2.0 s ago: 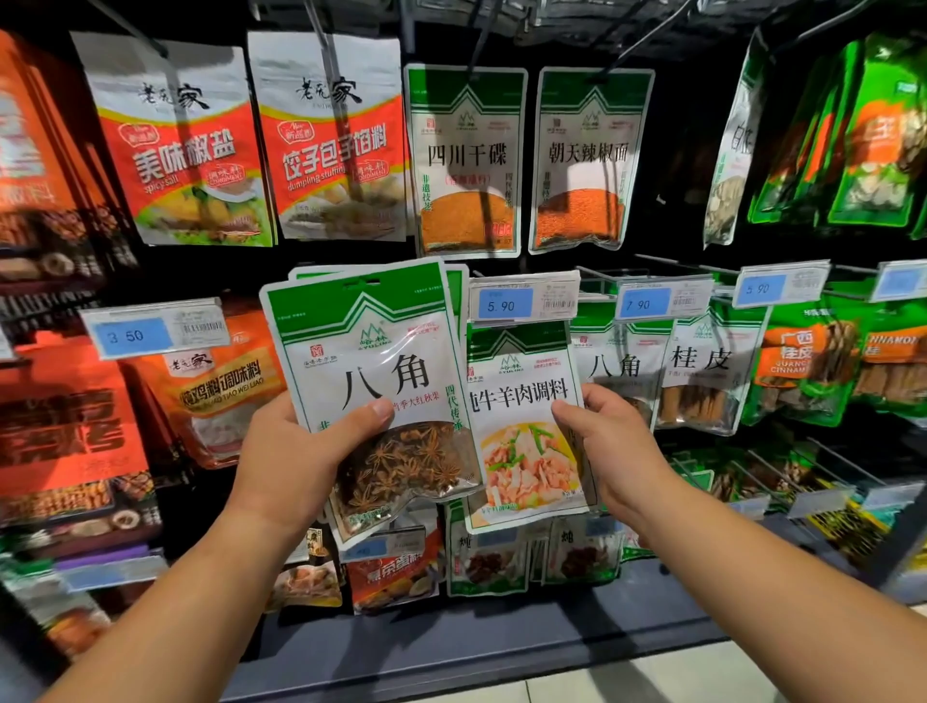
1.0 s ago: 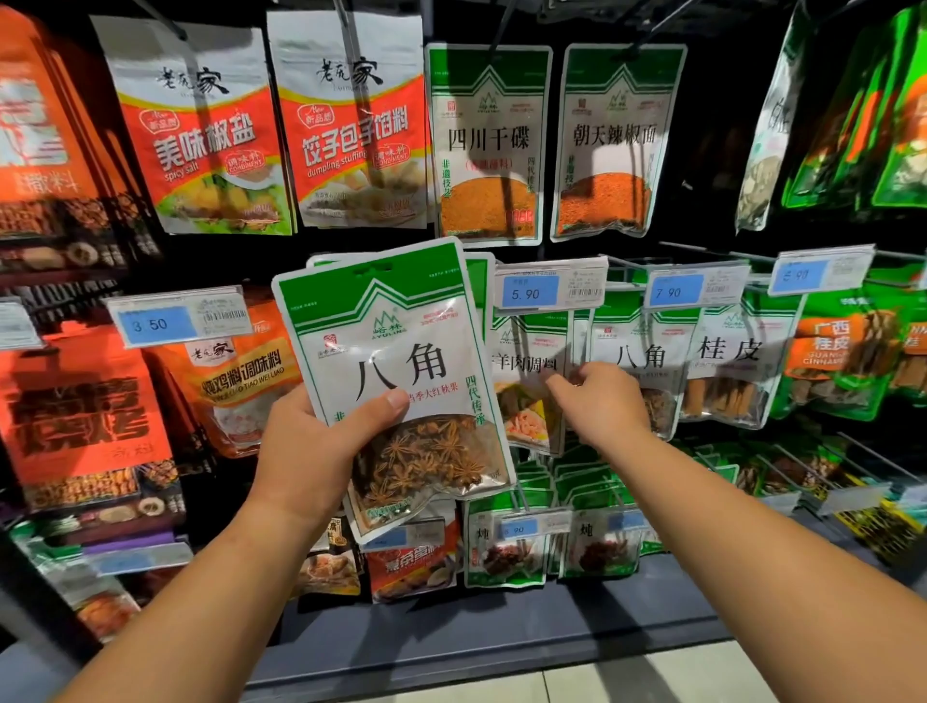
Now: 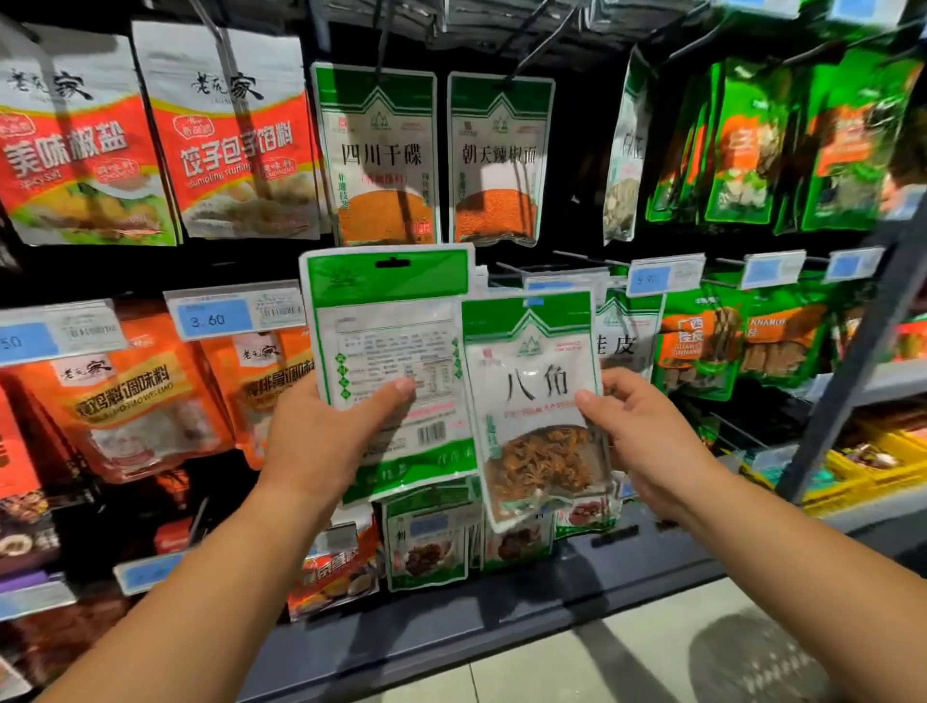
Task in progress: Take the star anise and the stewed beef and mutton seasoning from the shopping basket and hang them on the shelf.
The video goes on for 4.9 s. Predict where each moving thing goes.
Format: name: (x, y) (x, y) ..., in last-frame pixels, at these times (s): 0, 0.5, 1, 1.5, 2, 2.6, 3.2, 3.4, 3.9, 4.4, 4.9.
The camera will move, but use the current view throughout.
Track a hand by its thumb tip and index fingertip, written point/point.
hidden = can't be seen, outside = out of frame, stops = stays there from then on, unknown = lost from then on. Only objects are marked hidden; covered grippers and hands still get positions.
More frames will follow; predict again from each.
green-white star anise packet: (539, 406) (586, 409) (569, 386) (559, 393) (578, 397) (567, 390) (553, 384) (544, 374) (533, 367) (544, 367) (544, 367)
green-white stewed chicken seasoning packet: (394, 370) (415, 370) (426, 370) (422, 368) (424, 370) (429, 369) (426, 370) (426, 369) (422, 372) (542, 379) (575, 409)
left hand: (406, 386)/(395, 375) (414, 381)/(405, 368) (424, 383)/(420, 374) (420, 380)/(415, 370) (424, 380)/(419, 368) (429, 381)/(423, 368) (427, 379)/(420, 367) (427, 380)/(421, 368) (424, 386)/(419, 370) (494, 358)/(538, 364) (542, 426)/(555, 385)
right hand: (572, 392)/(566, 393) (623, 397)/(613, 395) (607, 377)/(601, 376) (598, 379)/(591, 383) (622, 382)/(619, 386) (603, 373)/(600, 386) (590, 374)/(597, 399) (575, 368)/(581, 387) (573, 358)/(586, 371) (544, 353)/(504, 360) (627, 360)/(564, 364)

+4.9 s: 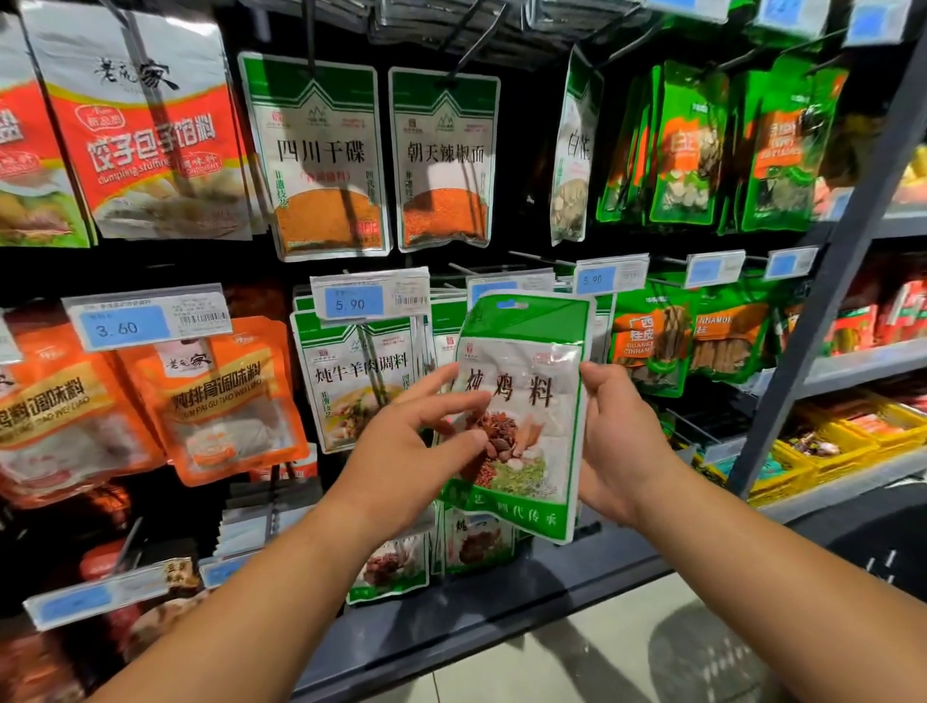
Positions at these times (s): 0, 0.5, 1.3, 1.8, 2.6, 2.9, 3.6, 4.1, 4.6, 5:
green-white stewed chicken seasoning packet: (517, 413) (518, 426) (613, 527) (526, 586) (507, 571) (505, 563) (490, 540) (489, 537) hidden hidden
black plastic shopping basket: (876, 536) (876, 536) (876, 536) (876, 536) (876, 536) (876, 536) (876, 536) (876, 536) outside outside
left hand: (483, 432)/(495, 390) (470, 441)/(453, 412) (506, 474)/(509, 471) (487, 508)/(467, 515) (484, 507)/(475, 513) (483, 509)/(477, 512) (483, 511)/(476, 516) (497, 518)/(510, 477) (729, 617)/(750, 535) (851, 700)/(805, 641)
right hand: (570, 361)/(507, 368) (572, 379)/(542, 383) (638, 486)/(635, 484) (538, 544)/(536, 549) (518, 526)/(513, 523) (516, 514)/(516, 513) (518, 523)/(516, 526) (537, 539)/(555, 526) (760, 654)/(795, 585) outside

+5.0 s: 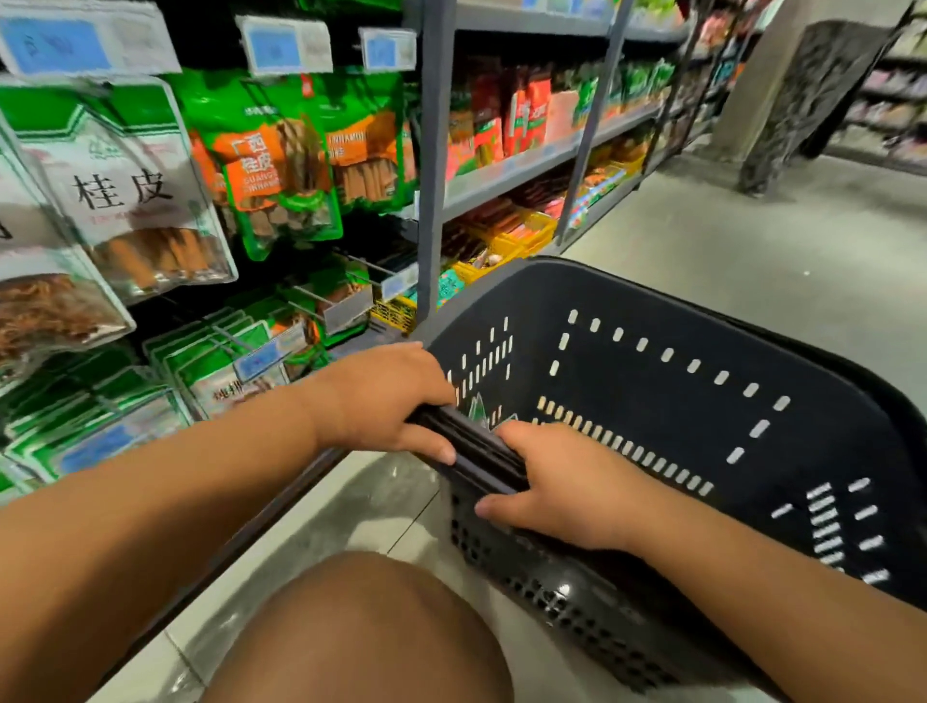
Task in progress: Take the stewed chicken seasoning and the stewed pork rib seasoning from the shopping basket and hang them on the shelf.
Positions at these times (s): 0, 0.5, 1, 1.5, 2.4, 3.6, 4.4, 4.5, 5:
black plastic shopping basket: (674, 457) (574, 422) (551, 426) (512, 399) (547, 386) stops
green-white stewed chicken seasoning packet: hidden (406, 405) (406, 405) (398, 413) (486, 337) (405, 281) (406, 281) (402, 280) (390, 279)
green-white stewed chicken seasoning packet: hidden hidden hidden hidden hidden (435, 442) (468, 327) (460, 330) (417, 309)
left hand: (459, 454)/(440, 421) (357, 438)/(347, 418) (351, 415)/(346, 401) (417, 346)/(405, 341) (450, 357)/(450, 293) (401, 301)/(399, 290) (402, 306)/(403, 298) (407, 307)/(407, 300) (416, 327)/(405, 306)
right hand: (472, 506)/(493, 465) (390, 460)/(391, 449) (431, 404)/(439, 431) (368, 422)/(400, 441) (495, 339)/(489, 328) (452, 422)/(456, 425) (480, 260)/(474, 263) (472, 254)/(468, 258) (440, 222)/(439, 222)

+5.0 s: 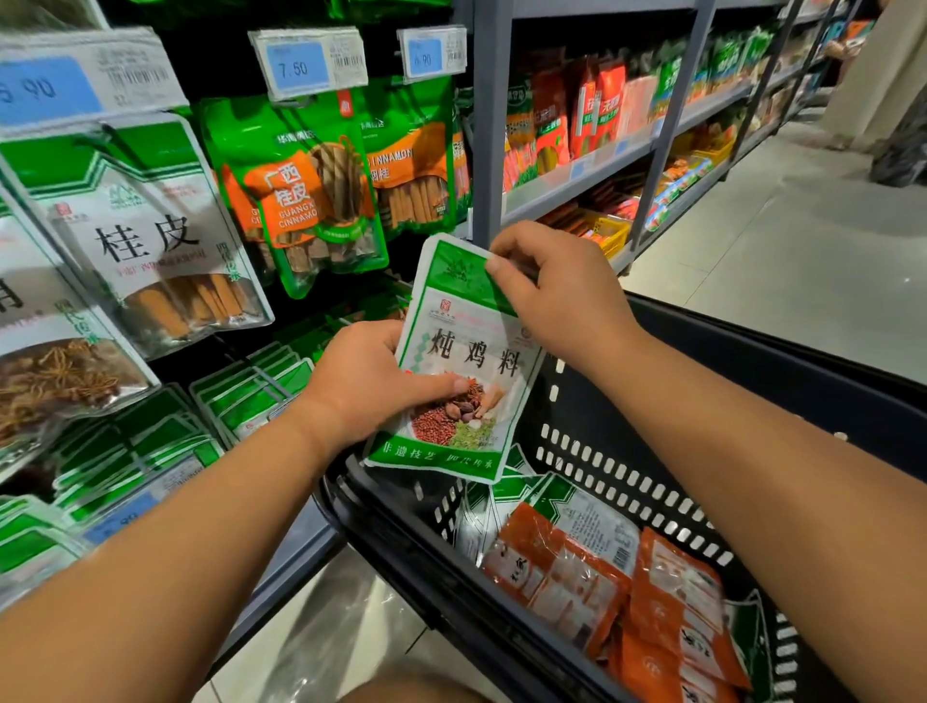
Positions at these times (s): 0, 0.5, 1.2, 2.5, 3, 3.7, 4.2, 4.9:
green-white stewed chicken seasoning packet: (424, 341) hidden hidden (401, 333) (401, 330) (403, 328) (337, 309) outside
green-white stewed chicken seasoning packet: (463, 362) (460, 350) (462, 351) (451, 256) (440, 256) (450, 255) (391, 213) (42, 114)
orange stewed pork rib seasoning packet: (558, 580) (558, 580) (545, 517) (489, 366) (471, 372) (479, 371) (449, 339) hidden
green-white stewed beef and mutton seasoning packet: (591, 528) (591, 528) (591, 528) (591, 528) (570, 529) (605, 511) (596, 396) (461, 331)
left hand: (462, 384)/(450, 356) (454, 372)/(440, 345) (459, 373)/(442, 347) (441, 356)/(437, 347) (441, 354)/(428, 357) (446, 353)/(435, 352) (400, 318)/(400, 319) (136, 320)/(141, 321)
right hand: (492, 257)/(491, 255) (533, 430)/(545, 430) (554, 472)/(556, 473) (547, 316)/(532, 338) (553, 535)/(576, 512) (587, 480)/(588, 495) (641, 347)/(612, 370) (562, 219)/(509, 227)

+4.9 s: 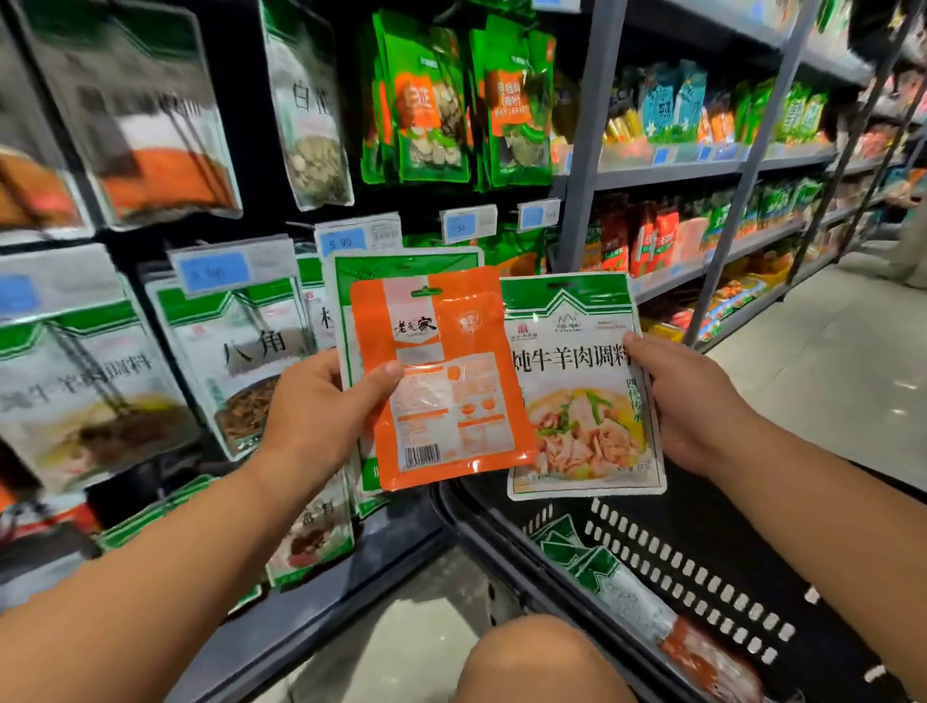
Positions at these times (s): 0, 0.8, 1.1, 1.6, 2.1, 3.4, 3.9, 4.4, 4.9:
green-white stewed chicken seasoning packet: (261, 362) outside outside outside outside outside outside outside outside
green-white stewed chicken seasoning packet: (384, 270) outside outside outside outside outside outside outside outside
orange stewed pork rib seasoning packet: (442, 377) outside outside outside outside outside outside outside outside
green-white stewed beef and mutton seasoning packet: (579, 386) (140, 339) (135, 349) (162, 440) (136, 433) (119, 413) (126, 402) hidden hidden
left hand: (392, 365)/(393, 366) outside outside outside outside outside outside outside outside
right hand: (624, 336)/(591, 337) (237, 277)/(283, 310) (251, 308)/(277, 309) (224, 367)/(244, 380) (178, 372)/(209, 371) (146, 359)/(144, 374) (130, 348)/(145, 348) outside (48, 379)/(54, 394)

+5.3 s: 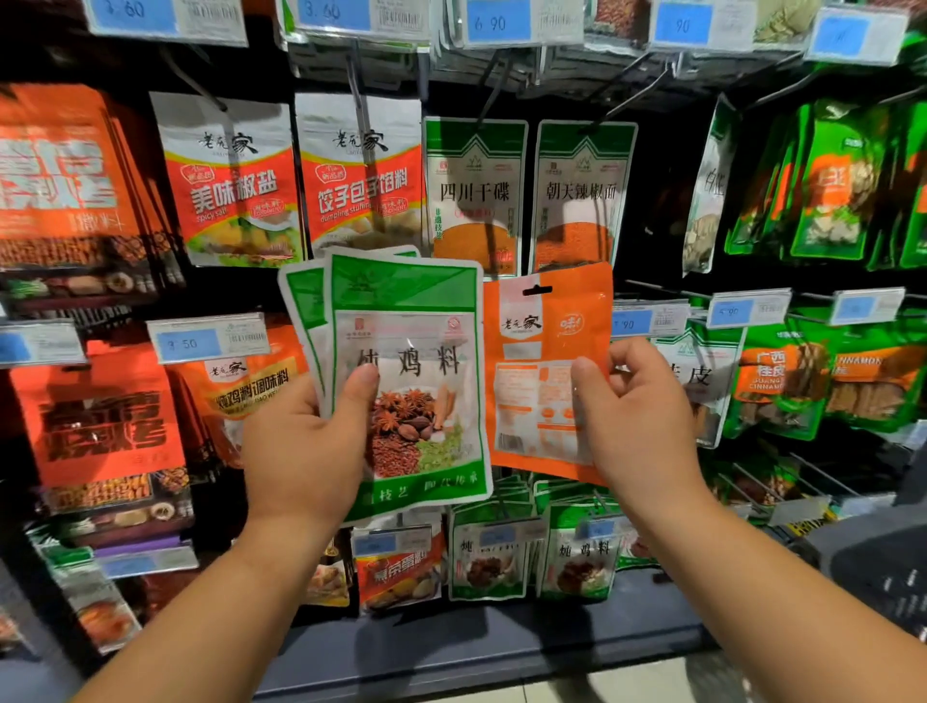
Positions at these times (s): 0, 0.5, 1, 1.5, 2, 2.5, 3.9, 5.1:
green-white stewed chicken seasoning packet: (306, 326) (337, 336) (266, 337) (131, 350) (106, 358) (99, 364) (354, 357) (522, 515)
green-white stewed chicken seasoning packet: (408, 384) (407, 401) (345, 398) (248, 402) (236, 404) (236, 413) (453, 409) (632, 528)
orange stewed pork rib seasoning packet: (550, 374) (465, 404) (436, 421) (408, 448) (381, 421) (384, 405) hidden (390, 403)
left hand: (365, 367)/(369, 411) (403, 378)/(411, 386) (329, 380)/(337, 407) (203, 387)/(208, 426) (180, 390)/(190, 417) (179, 398)/(196, 420) (421, 408)/(407, 391) (513, 513)/(524, 489)
right hand: (581, 358)/(586, 380) (491, 408)/(478, 385) (429, 443)/(469, 413) (420, 464)/(425, 442) (393, 437)/(400, 416) (389, 413)/(399, 399) (479, 413)/(482, 413) (664, 534)/(651, 512)

